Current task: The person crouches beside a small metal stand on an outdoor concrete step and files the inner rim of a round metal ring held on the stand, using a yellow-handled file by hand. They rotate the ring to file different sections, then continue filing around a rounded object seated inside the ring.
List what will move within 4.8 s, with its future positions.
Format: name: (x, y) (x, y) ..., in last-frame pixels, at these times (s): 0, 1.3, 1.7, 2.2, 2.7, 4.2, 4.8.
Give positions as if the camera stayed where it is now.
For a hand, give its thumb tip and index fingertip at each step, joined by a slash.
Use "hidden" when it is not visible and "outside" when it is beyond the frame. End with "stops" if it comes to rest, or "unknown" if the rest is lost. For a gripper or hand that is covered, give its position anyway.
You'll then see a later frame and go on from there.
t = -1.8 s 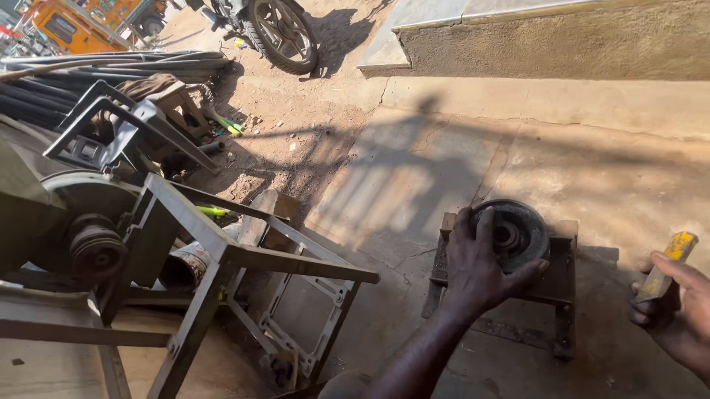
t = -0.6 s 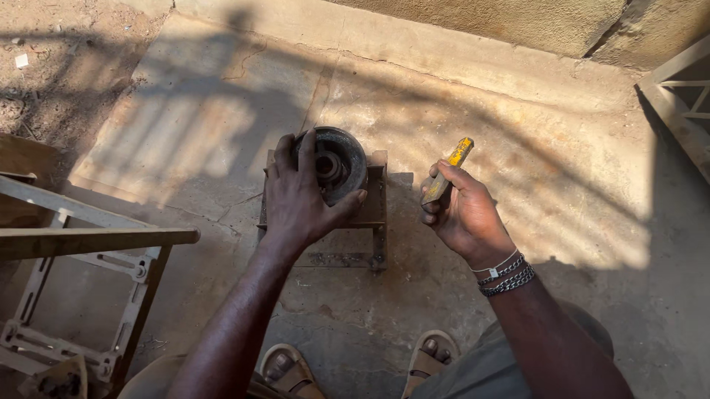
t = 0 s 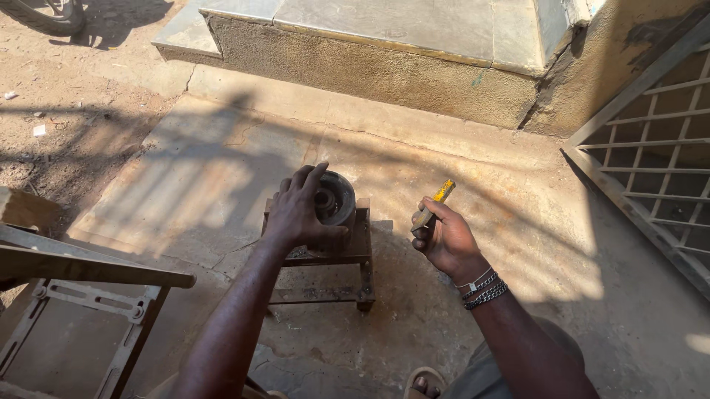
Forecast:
yellow flat metal file/chisel: (434, 206) (416, 209) (382, 157) (379, 158) (380, 155) (397, 161) (387, 163)
round dark metal ring: (326, 202) (337, 198) (345, 195) stops
left hand: (341, 238)/(324, 163) (366, 221)/(320, 152) (374, 216)/(323, 165) stops
right hand: (428, 199)/(424, 207) (403, 214)/(402, 203) (363, 164)/(368, 157) (363, 168)/(365, 159) (366, 164)/(369, 157) (373, 166)/(378, 157) (371, 173)/(378, 163)

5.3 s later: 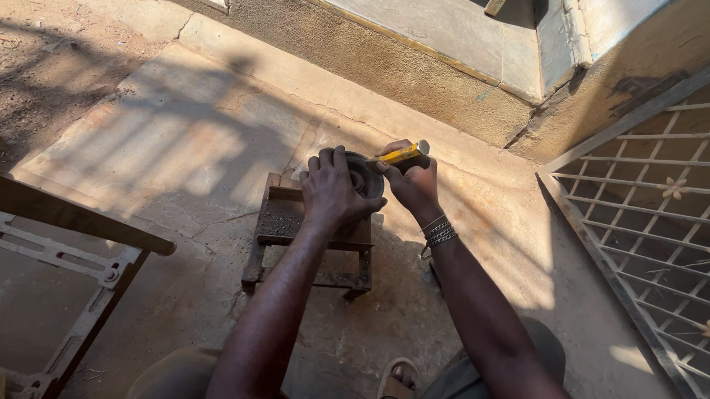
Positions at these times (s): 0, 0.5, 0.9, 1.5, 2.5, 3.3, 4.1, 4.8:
yellow flat metal file/chisel: (398, 155) (398, 156) (417, 159) (406, 150) (416, 151) (405, 149) (409, 158) (408, 161)
right hand: (379, 164)/(384, 156) (379, 162)/(386, 157) (391, 154)/(400, 145) (386, 160)/(393, 154) (389, 152)/(396, 147) (379, 147)/(387, 139) (388, 171)/(398, 165) (384, 169)/(393, 161)

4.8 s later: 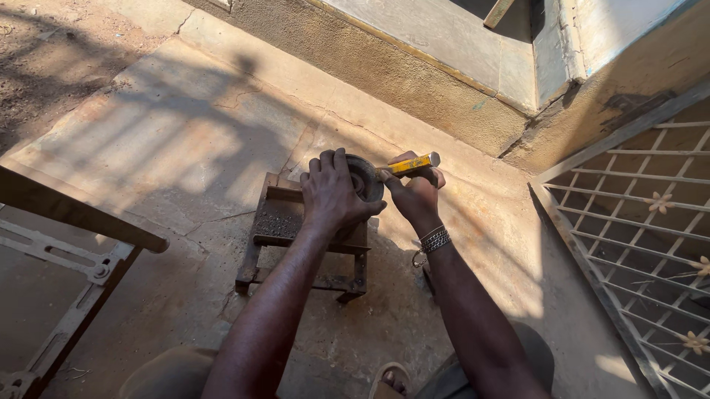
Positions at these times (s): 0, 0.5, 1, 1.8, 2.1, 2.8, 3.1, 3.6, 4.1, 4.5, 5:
yellow flat metal file/chisel: (406, 166) (438, 199) (447, 193) (397, 169) (410, 166) (399, 166) (399, 166) (401, 158) (397, 157) (405, 165) (399, 164)
round dark metal ring: (356, 183) (344, 188) (334, 186) (356, 182) stops
left hand: (381, 209)/(338, 153) (351, 230)/(348, 146) (345, 220)/(338, 141) (379, 209)/(339, 149) (388, 210)/(342, 149) (383, 207)/(343, 156) (382, 203)/(342, 155) (380, 206)/(341, 158) stops
right hand: (382, 173)/(391, 166) (440, 195)/(419, 198) (456, 185)/(429, 187) (380, 169)/(385, 163) (393, 164)/(399, 153) (383, 170)/(387, 161) (383, 171)/(387, 164) (386, 165)/(390, 160) (380, 165)/(383, 165) (388, 160)/(396, 152) (383, 160)/(389, 152)

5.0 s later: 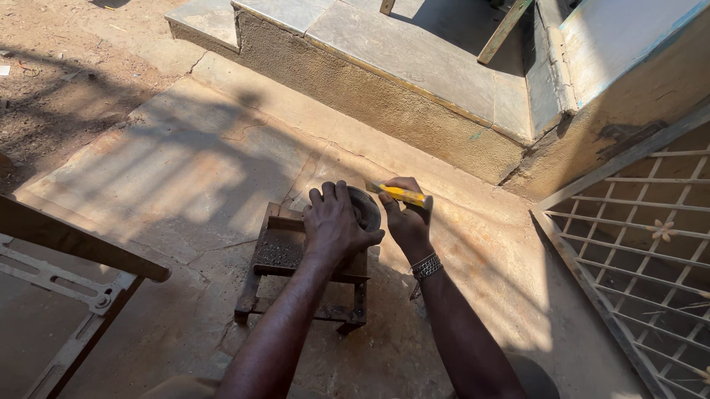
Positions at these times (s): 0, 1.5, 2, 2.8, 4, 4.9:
yellow flat metal file/chisel: (398, 194) (388, 190) (387, 193) (417, 193) (392, 198) (413, 197)
right hand: (382, 190)/(388, 182) (373, 198)/(378, 189) (374, 200)/(382, 189) (417, 187)/(410, 184) (375, 199)/(376, 192) (398, 195)/(401, 187)

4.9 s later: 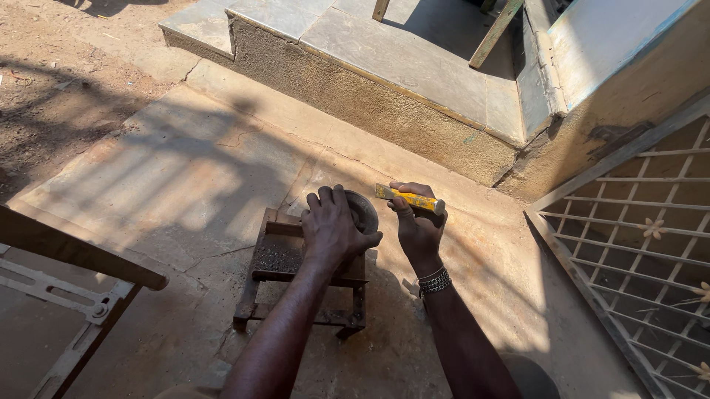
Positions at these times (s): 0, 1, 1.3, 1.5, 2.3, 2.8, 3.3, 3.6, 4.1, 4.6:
yellow flat metal file/chisel: (409, 199) (407, 197) (409, 202) (403, 197) (406, 199) (403, 204) (409, 205) (390, 205) stops
right hand: (394, 198)/(397, 190) (389, 195)/(393, 187) (393, 200)/(400, 191) (383, 196)/(388, 188) (387, 195)/(393, 184) (383, 200)/(389, 191) (390, 200)/(397, 193) (373, 208)/(378, 200) stops

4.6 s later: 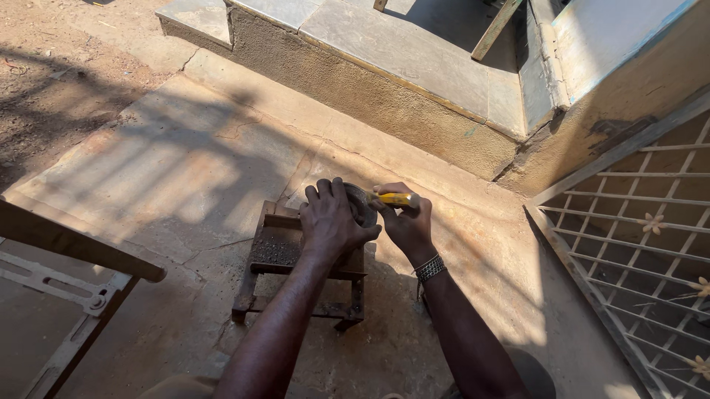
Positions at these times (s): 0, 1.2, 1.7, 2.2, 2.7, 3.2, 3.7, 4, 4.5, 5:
yellow flat metal file/chisel: (392, 199) (408, 199) (409, 199) (408, 204) (402, 209) (416, 198) (418, 198) (412, 200) (409, 204) (437, 227)
right hand: (371, 202)/(377, 192) (386, 195)/(393, 185) (388, 195)/(395, 186) (386, 200)/(393, 191) (379, 204)/(387, 194) (392, 196)/(399, 185) (392, 196)/(399, 185) (389, 195)/(395, 184) (388, 197)/(394, 187) (417, 230)/(421, 219)

